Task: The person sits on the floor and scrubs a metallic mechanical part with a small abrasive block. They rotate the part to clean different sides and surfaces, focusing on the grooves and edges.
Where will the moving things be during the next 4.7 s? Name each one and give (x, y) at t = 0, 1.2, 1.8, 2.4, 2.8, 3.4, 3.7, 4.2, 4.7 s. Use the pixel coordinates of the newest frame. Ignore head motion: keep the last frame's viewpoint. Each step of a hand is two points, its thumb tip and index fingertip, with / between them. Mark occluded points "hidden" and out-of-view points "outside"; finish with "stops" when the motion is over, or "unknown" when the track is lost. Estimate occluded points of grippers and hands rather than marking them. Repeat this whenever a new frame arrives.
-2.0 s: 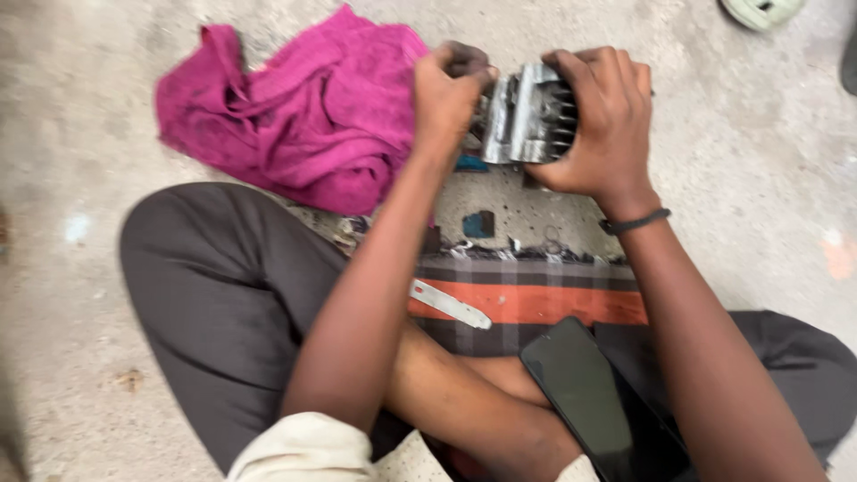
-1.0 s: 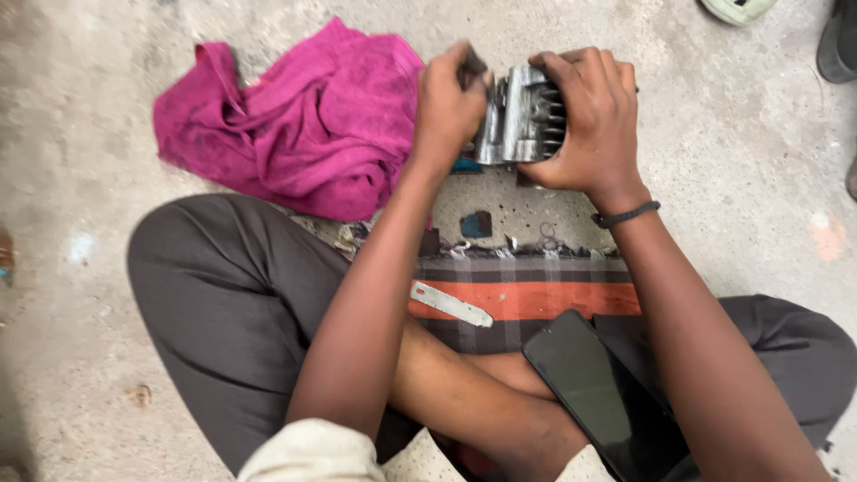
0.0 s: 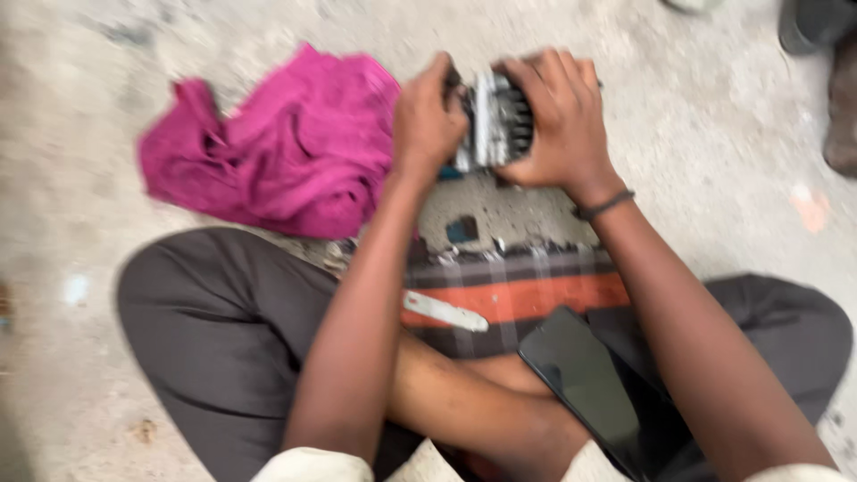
finned metal engine cylinder: (501, 120) (506, 127) (510, 128) (517, 125) (518, 125) (517, 126) (515, 127) (511, 126) (537, 132)
small dark abrasive block: (457, 83) (464, 77) (463, 95) (476, 102) (472, 89) (463, 92) (460, 82) (455, 92) (473, 99)
left hand: (457, 93)/(449, 71) (465, 77)/(455, 71) (459, 104)/(460, 98) (464, 105)/(467, 92) (465, 95)/(465, 81) (463, 104)/(456, 98) (460, 94)/(460, 89) (462, 91)/(452, 59) (477, 101)/(471, 96)
right hand: (490, 152)/(502, 69) (490, 154)/(506, 79) (486, 153)/(506, 76) (497, 149)/(510, 69) (501, 150)/(516, 72) (499, 151)/(513, 72) (495, 152)/(512, 75) (503, 159)/(516, 67) (514, 107)/(520, 70)

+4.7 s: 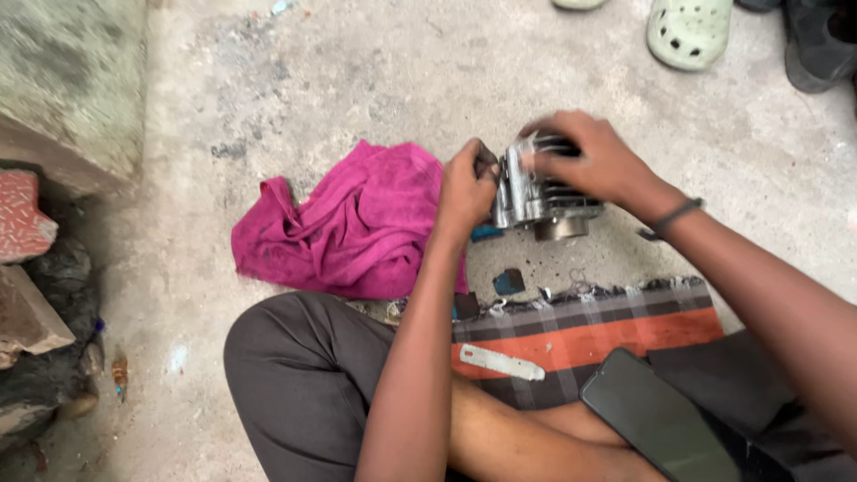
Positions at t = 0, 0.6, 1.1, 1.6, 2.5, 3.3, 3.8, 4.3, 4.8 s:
small dark abrasive block: (489, 163) (487, 141) (491, 158) (491, 162) (491, 170) (483, 168) (475, 164) (442, 162) (480, 167)
left hand: (492, 165)/(487, 161) (489, 140)/(487, 139) (487, 156)/(487, 154) (486, 159)/(484, 155) (487, 169)/(483, 159) (484, 169)/(480, 168) (479, 167)/(474, 165) (448, 174)/(438, 162) (481, 169)/(478, 175)
right hand: (520, 166)/(525, 136) (521, 121)/(534, 126) stops

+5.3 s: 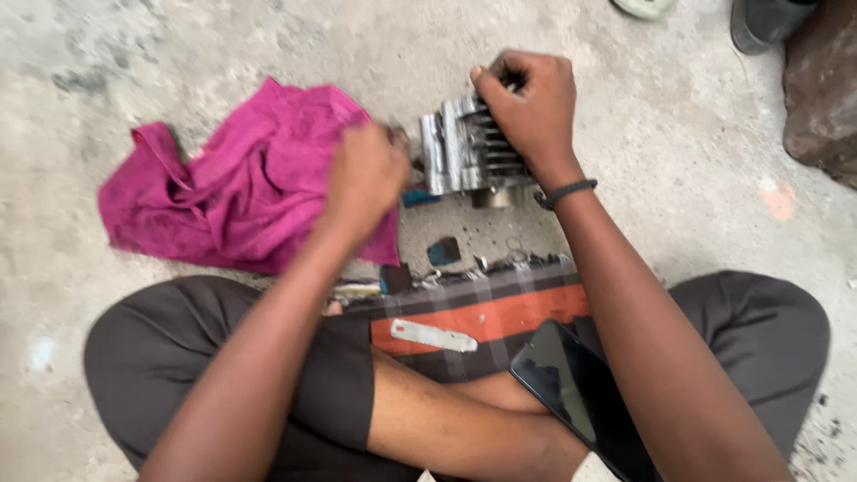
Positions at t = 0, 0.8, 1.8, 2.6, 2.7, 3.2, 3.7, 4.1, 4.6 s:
small dark abrasive block: (399, 138) (430, 149) (431, 159) (425, 139) (426, 158) (421, 168) (422, 136) (421, 153) (416, 155)
left hand: (403, 134)/(399, 145) (425, 141)/(419, 164) (434, 151)/(434, 173) (428, 150)/(427, 176) (430, 158)/(428, 180) (430, 160)/(423, 189) (424, 154)/(431, 173) (423, 153)/(423, 181) (418, 148)/(419, 175)
right hand: (478, 70)/(486, 87) (483, 64)/(492, 83) (488, 65)/(493, 85) (485, 68)/(493, 85) (488, 67)/(497, 81) (491, 71)/(502, 83) (494, 67)/(507, 86) (496, 67)/(504, 80) (492, 70)/(505, 78)

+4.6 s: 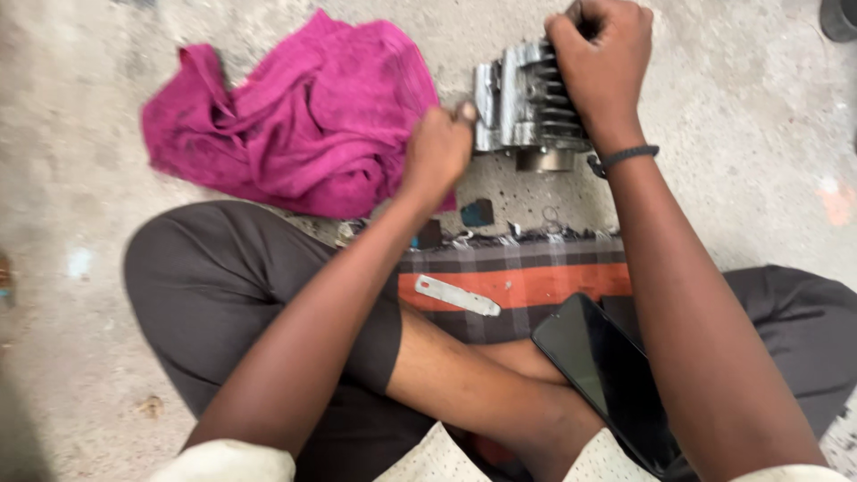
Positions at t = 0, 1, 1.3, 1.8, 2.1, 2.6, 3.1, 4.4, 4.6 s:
small dark abrasive block: (465, 111) (464, 121) (468, 100) (465, 114) (467, 112) (469, 85) (465, 66) (468, 100) (469, 111)
left hand: (468, 103)/(465, 133) (468, 110)/(466, 146) (469, 102)/(466, 136) (467, 98)/(464, 134) (475, 98)/(462, 131) (469, 87)/(465, 124) (467, 79)/(470, 111) (468, 97)/(473, 121) (466, 100)/(470, 127)

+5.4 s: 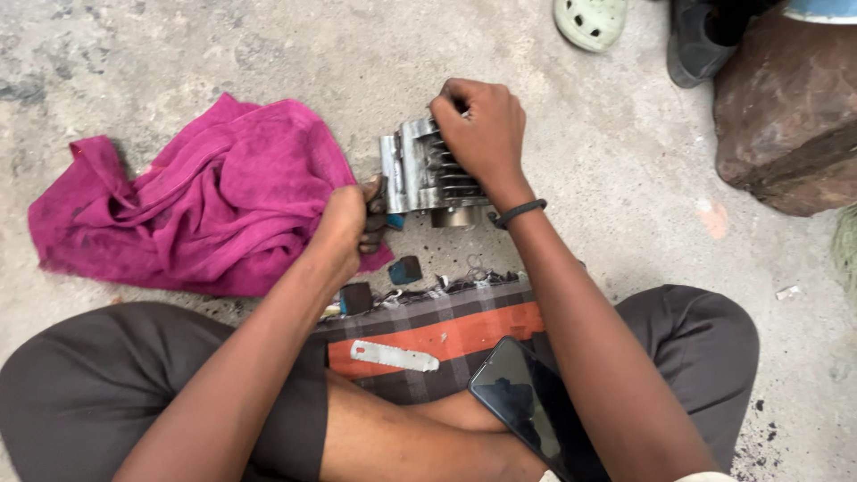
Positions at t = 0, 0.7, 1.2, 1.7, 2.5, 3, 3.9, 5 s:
small dark abrasive block: (378, 191) (370, 193) (380, 181) (381, 155) (376, 139) (381, 177) (370, 160) (370, 169)
left hand: (371, 177)/(372, 200) (370, 181)/(377, 201) (383, 166)/(375, 192) (384, 159)/(375, 188) (377, 145)/(367, 174) (381, 171)/(367, 195) (372, 152)/(369, 152) (371, 161)/(361, 168)
right hand: (442, 100)/(443, 114) (442, 102)/(443, 120) (440, 100)/(442, 111) (439, 96)/(442, 114) (436, 94)/(438, 109) (442, 91)/(443, 109) (438, 87)/(438, 98) (446, 81)/(442, 98)

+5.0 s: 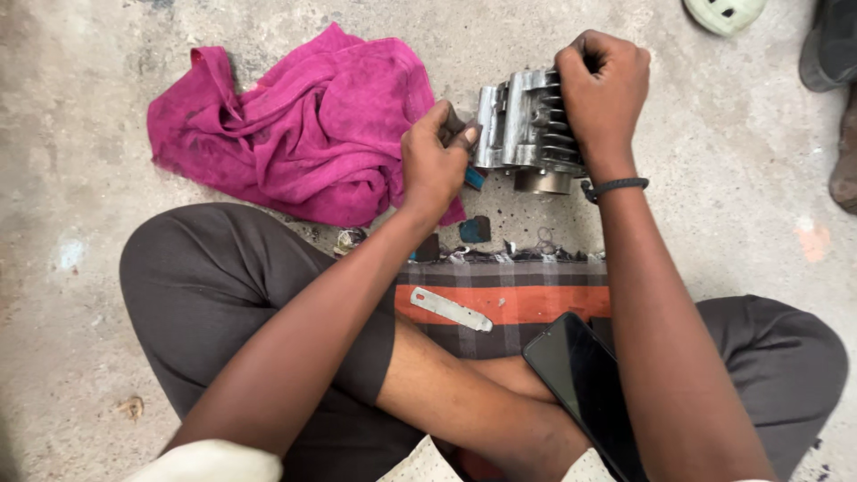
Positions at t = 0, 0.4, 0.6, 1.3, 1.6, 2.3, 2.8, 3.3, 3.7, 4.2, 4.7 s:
small dark abrasive block: (470, 133) (462, 121) (474, 98) (473, 88) (468, 94) (470, 149) (470, 109) (476, 141) (477, 130) (477, 104) (473, 131)
left hand: (472, 124)/(461, 130) (465, 113)/(455, 117) (476, 96)/(468, 103) (478, 94)/(466, 100) (479, 93)/(465, 101) (475, 137)/(461, 136) (474, 120)/(466, 112) (481, 136)/(472, 128) (482, 132)/(474, 126) (480, 117)/(473, 106) (473, 132)/(475, 122)

